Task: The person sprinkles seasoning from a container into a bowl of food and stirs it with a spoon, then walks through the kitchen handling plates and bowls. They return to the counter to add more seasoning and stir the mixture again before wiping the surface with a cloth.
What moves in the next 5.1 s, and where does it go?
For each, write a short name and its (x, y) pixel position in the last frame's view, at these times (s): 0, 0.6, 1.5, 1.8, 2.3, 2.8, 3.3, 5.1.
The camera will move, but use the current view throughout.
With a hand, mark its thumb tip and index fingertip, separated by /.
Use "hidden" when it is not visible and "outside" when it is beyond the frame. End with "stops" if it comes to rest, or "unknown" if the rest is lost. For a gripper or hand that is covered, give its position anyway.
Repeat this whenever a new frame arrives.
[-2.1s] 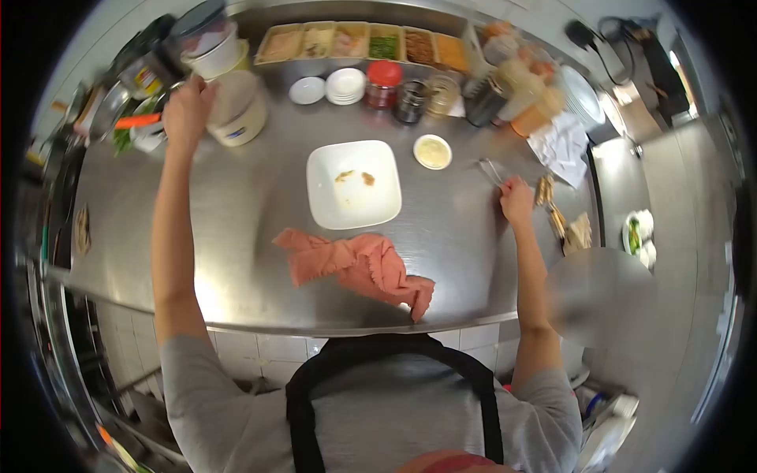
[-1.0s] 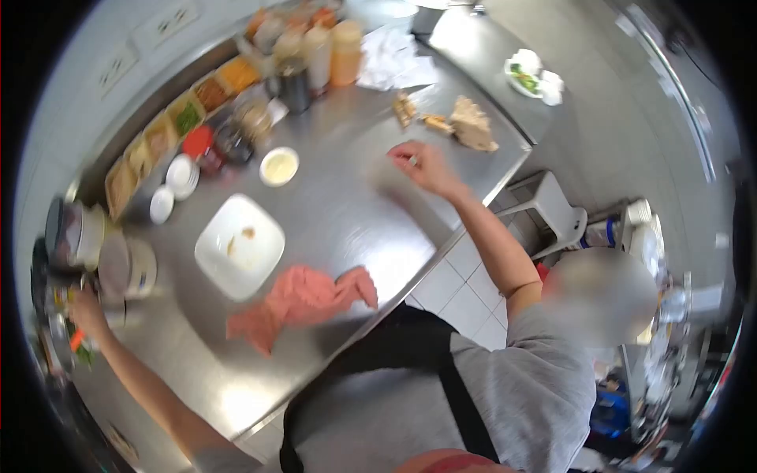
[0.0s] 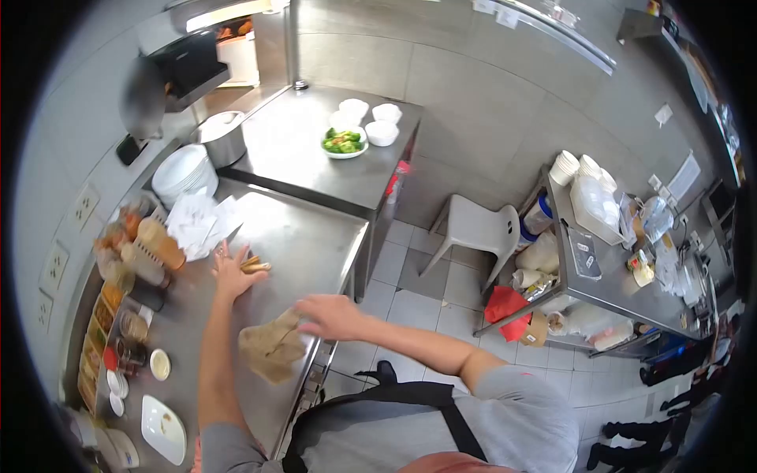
bunch of wooden clothespins: (253, 265) (271, 232) hidden hidden hidden hidden hidden hidden
left hand: (262, 276)/(242, 247) (274, 234)/(266, 221) (581, 274)/(589, 247) (623, 292)/(632, 270) (642, 288)/(637, 268) (635, 266)/(631, 254) (630, 266)/(625, 253) unknown
right hand: (303, 326)/(303, 307) (469, 334)/(472, 329) (559, 392)/(561, 388) (607, 380)/(607, 377) (648, 349)/(648, 346) (658, 304)/(659, 305) (658, 288)/(658, 287) unknown

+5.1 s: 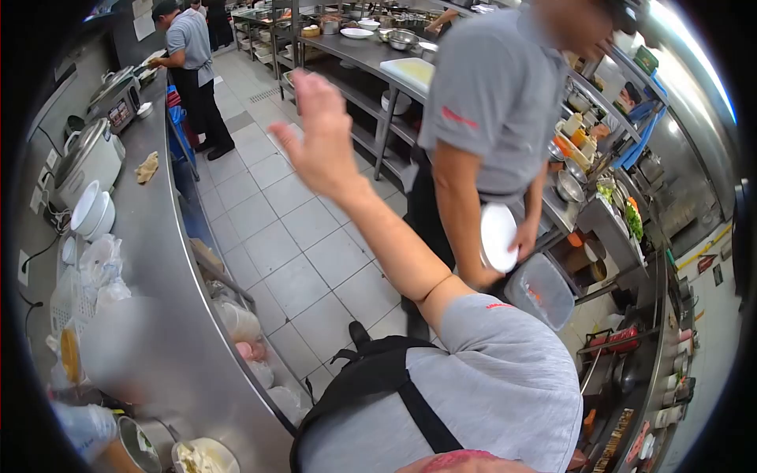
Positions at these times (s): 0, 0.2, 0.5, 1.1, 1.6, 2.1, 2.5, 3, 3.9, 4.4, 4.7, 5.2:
tall steel tumbler: hidden hidden hidden hidden (584, 67) (591, 66) (602, 72) (602, 77) hidden hidden hidden hidden
seasoning shaker with black cap: hidden hidden hidden hidden hidden hidden (582, 64) (586, 58) (486, 62) (382, 63) (332, 72) (274, 87)

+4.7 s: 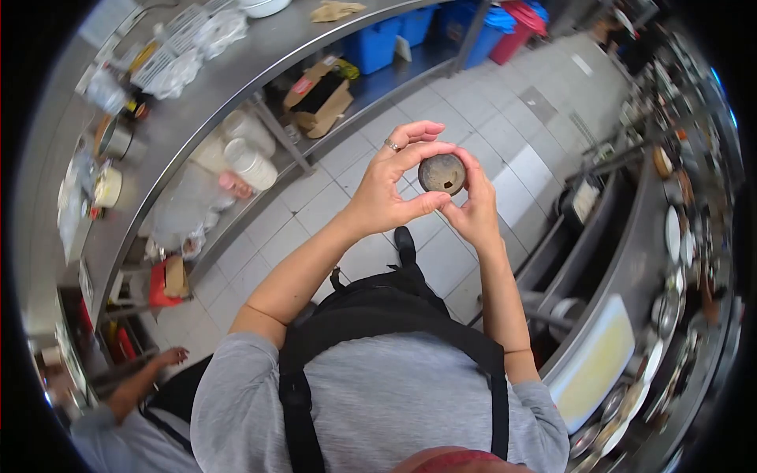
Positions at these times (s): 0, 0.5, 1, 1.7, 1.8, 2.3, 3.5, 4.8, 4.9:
seasoning shaker with black cap: (441, 174) (358, 85) (220, 106) (109, 144) (96, 149) (85, 171) (91, 161) (97, 173) (92, 164)
left hand: (448, 203)/(450, 145) (365, 82)/(336, 51) (206, 101)/(182, 97) (153, 258)/(126, 259) (167, 288)/(152, 294) (255, 368)/(264, 368) (102, 209)/(91, 197) (89, 279)/(90, 276) (90, 280)/(91, 277)
right hand: (432, 196)/(452, 148) (357, 102)/(352, 61) (217, 122)/(203, 92) (110, 146)/(97, 141) (99, 148)/(84, 150) (81, 165)/(72, 180) (83, 168)/(75, 174) stops

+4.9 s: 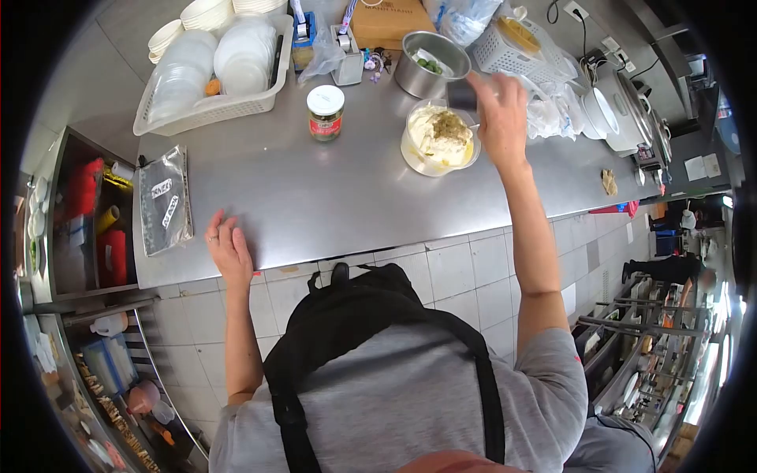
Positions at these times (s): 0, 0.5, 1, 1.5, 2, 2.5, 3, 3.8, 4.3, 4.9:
seasoning shaker with black cap: (467, 96) (484, 115) (477, 99) (463, 111) (486, 111) (457, 101) (470, 113) (475, 101) (468, 95) (475, 98)
right hand: (486, 107)/(468, 82) (516, 120)/(498, 92) (493, 110)/(477, 85) (496, 113)/(474, 85) (502, 125)/(489, 98) (488, 103)/(467, 78) (496, 127)/(477, 99) (499, 108)/(488, 82) (479, 113)/(461, 88) (496, 115)/(482, 87)

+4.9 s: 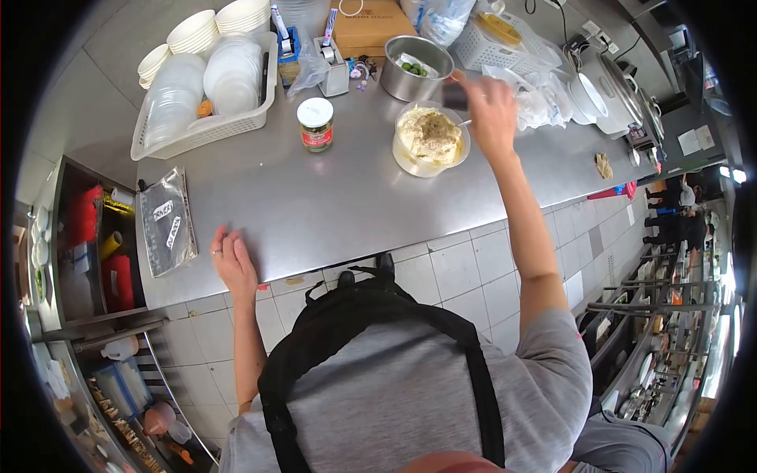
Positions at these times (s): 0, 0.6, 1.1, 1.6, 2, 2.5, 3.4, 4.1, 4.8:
seasoning shaker with black cap: (459, 96) (472, 106) (436, 104) (482, 90) (469, 89) (444, 103) (466, 111) (463, 99) (521, 98)
left hand: (237, 241)/(237, 233) (236, 241)/(236, 233) (236, 241)/(235, 233) (237, 241)/(236, 233) (238, 242)/(236, 234) (241, 243)/(238, 235) (240, 243)/(219, 231) (246, 243)/(224, 231) (245, 322)/(228, 322)
right hand: (481, 110)/(464, 84) (490, 117)/(472, 91) (462, 103)/(439, 84) (494, 104)/(479, 79) (479, 106)/(463, 81) (472, 106)/(450, 80) (488, 117)/(473, 93) (479, 115)/(468, 87) (506, 111)/(527, 93)

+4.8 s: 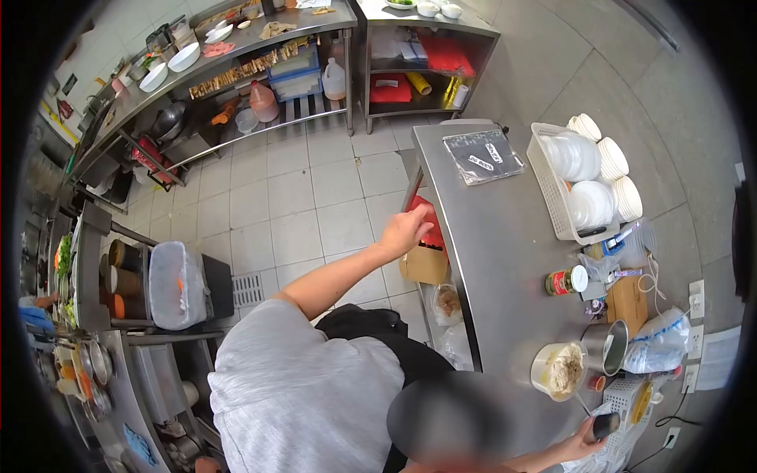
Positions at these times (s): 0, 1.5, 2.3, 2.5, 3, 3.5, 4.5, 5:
seasoning shaker with black cap: (602, 427) (551, 413) (551, 413) (551, 413) (551, 413) (551, 413) (551, 413) hidden
small white bowl: hidden outside (614, 467) (614, 468) (621, 472) outside outside (232, 272)
left hand: (427, 226)/(429, 210) outside (620, 455)/(621, 448) (617, 456)/(618, 452) (626, 456)/(625, 454) outside (297, 453)/(296, 435) (219, 284)/(223, 271)
right hand: (592, 419)/(606, 431) outside outside outside outside outside (445, 457)/(445, 443) (388, 202)/(384, 192)

